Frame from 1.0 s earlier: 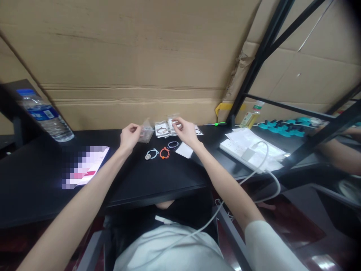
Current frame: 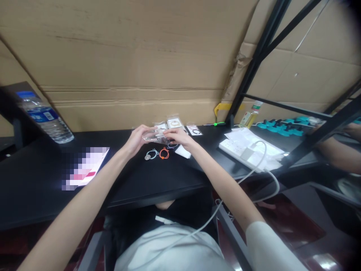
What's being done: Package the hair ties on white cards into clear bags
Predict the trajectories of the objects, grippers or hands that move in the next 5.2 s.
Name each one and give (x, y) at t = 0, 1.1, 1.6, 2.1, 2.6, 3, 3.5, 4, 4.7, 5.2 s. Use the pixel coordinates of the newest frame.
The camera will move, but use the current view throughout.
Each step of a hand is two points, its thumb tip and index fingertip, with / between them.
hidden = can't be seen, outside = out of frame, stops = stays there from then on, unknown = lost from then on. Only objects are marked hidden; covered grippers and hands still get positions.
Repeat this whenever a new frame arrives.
left hand: (150, 129)/(150, 132) (164, 146)/(160, 137) (161, 145)/(160, 132) (161, 144)/(159, 131) (162, 144)/(160, 133) (162, 145)/(161, 132) (164, 145)/(163, 133) (164, 146)/(164, 133) (156, 142)/(154, 130) (156, 143)/(155, 131)
right hand: (163, 135)/(163, 134) (168, 133)/(167, 132) (164, 137)/(163, 136) (161, 138)/(158, 138) (159, 141)/(155, 134) (159, 141)/(156, 132) (159, 141)/(154, 137) (158, 142)/(153, 138) (187, 147)/(188, 139) (188, 144)/(187, 138)

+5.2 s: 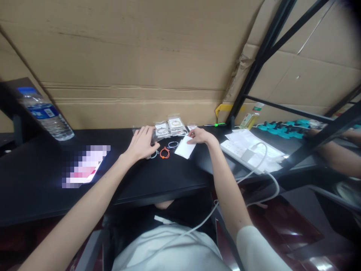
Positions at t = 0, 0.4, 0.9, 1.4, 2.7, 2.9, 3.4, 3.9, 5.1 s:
white backing card: (186, 147) (182, 137) (175, 125) (174, 128) (169, 132) (168, 133) (166, 134) (166, 133) (163, 135)
left hand: (157, 142)/(156, 130) (157, 142)/(156, 130) (157, 143)/(156, 130) (158, 143)/(156, 130) (161, 146)/(158, 129) (161, 145)/(159, 129) (165, 145)/(162, 128) (163, 142)/(161, 128) (165, 141)/(164, 129)
right hand: (189, 144)/(188, 138) (185, 130)/(185, 130) (180, 121)/(183, 120) (179, 123)/(180, 120) (172, 131)/(176, 125) (171, 133)/(174, 127) (167, 135)/(168, 131) (169, 133)/(170, 131) (167, 135)/(167, 131)

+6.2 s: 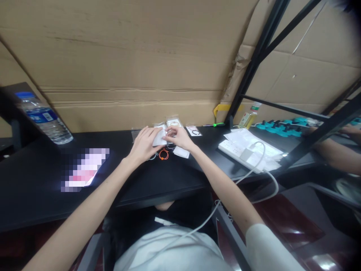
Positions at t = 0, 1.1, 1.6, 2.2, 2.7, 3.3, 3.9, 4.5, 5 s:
clear plastic bag: (158, 137) (157, 135) (151, 133) (152, 134) (154, 136) (156, 138) (157, 140) stops
white backing card: (160, 137) (157, 135) (151, 133) (152, 134) (154, 136) (156, 138) (157, 140) stops
orange hair tie: (164, 154) (164, 154) (164, 154) (162, 149) (165, 138) (166, 139) (164, 140) (162, 139) (161, 142)
left hand: (165, 144)/(164, 130) (162, 142)/(160, 129) (156, 138)/(152, 125) (156, 139)/(153, 126) (157, 142)/(156, 128) (160, 145)/(160, 130) (166, 147)/(161, 132) stops
right hand: (162, 139)/(165, 133) (162, 136)/(162, 137) (168, 139)/(168, 139) (162, 144)/(162, 144) (165, 133)/(162, 132) (164, 137)/(164, 136) (163, 137)/(165, 136) (167, 133)/(167, 133) (165, 139)/(166, 139)

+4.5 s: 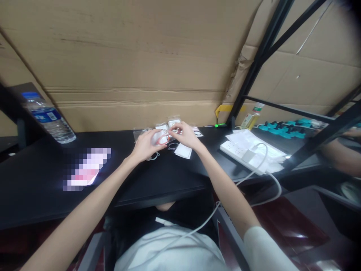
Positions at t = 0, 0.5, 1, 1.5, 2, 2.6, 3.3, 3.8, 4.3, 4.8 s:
clear plastic bag: (160, 138) (160, 140) (162, 141) (161, 148) (161, 148) (159, 140) stops
white backing card: (159, 138) (160, 140) (161, 142) (161, 150) (160, 149) (159, 141) stops
orange hair tie: (164, 139) (162, 142) (162, 144) (165, 146) (164, 146) (163, 141) (164, 146) stops
left hand: (166, 145)/(162, 131) (167, 147)/(162, 133) (170, 149)/(164, 134) (157, 127)/(162, 139) (162, 132)/(173, 151) (155, 125)/(173, 138) (156, 127)/(174, 141) (155, 127)/(174, 142) (154, 125)/(173, 136) (154, 124)/(174, 137)
right hand: (169, 133)/(169, 133) (166, 139)/(168, 139) (165, 141)/(168, 128) (167, 141)/(163, 134) (168, 140)/(164, 132) (169, 133)/(168, 129) (168, 143)/(165, 141) (161, 143)/(160, 143) (161, 142)/(160, 139) (157, 142)/(161, 142)

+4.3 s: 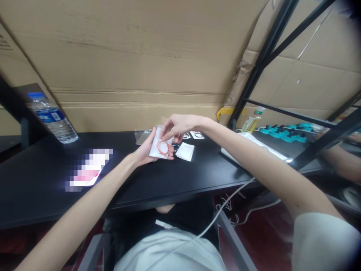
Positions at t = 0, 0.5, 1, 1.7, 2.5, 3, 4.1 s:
right hand: (163, 144)/(162, 141) (160, 144)/(163, 144) (160, 148)/(164, 147) (155, 149)/(163, 151) (157, 151)/(163, 152) (162, 146)/(162, 142) (166, 126)/(164, 119)

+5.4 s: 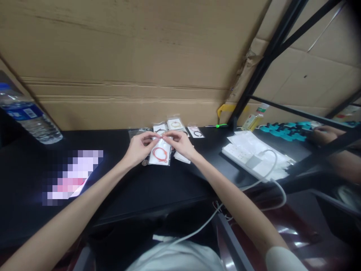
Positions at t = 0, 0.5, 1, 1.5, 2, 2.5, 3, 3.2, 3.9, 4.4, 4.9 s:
clear plastic bag: (161, 151) (155, 141) (158, 132) (158, 130) (157, 131) (155, 131) (153, 134) (152, 132) (152, 131) stops
white backing card: (161, 151) (155, 142) (158, 132) (158, 132) (157, 132) (155, 133) (153, 135) (152, 134) (152, 132) stops
orange hair tie: (160, 154) (155, 144) (157, 135) (158, 133) (157, 132) (156, 134) (154, 136) (153, 135) hidden hidden hidden
clear plastic bag: hidden hidden (142, 135) (142, 135) (137, 137) (139, 139) (134, 135) (137, 136) (137, 141) (144, 149) (146, 154)
left hand: (161, 139)/(160, 137) (153, 134)/(151, 131) (144, 128)/(141, 120) (144, 144)/(143, 142) (141, 143)/(135, 142) (135, 145)/(133, 134) (129, 130)/(129, 132) (132, 133)/(130, 135) (133, 136)/(132, 137) (147, 137)/(140, 142) (155, 143)/(150, 147)
right hand: (164, 138)/(163, 138) (171, 135)/(169, 134) (161, 135)/(159, 134) (164, 135)/(162, 133) (163, 136)/(160, 133) (173, 129)/(171, 126) (163, 138)/(159, 132) (160, 139)/(154, 135) (153, 136)/(151, 135) (157, 140)/(154, 135) (157, 138)/(158, 133)

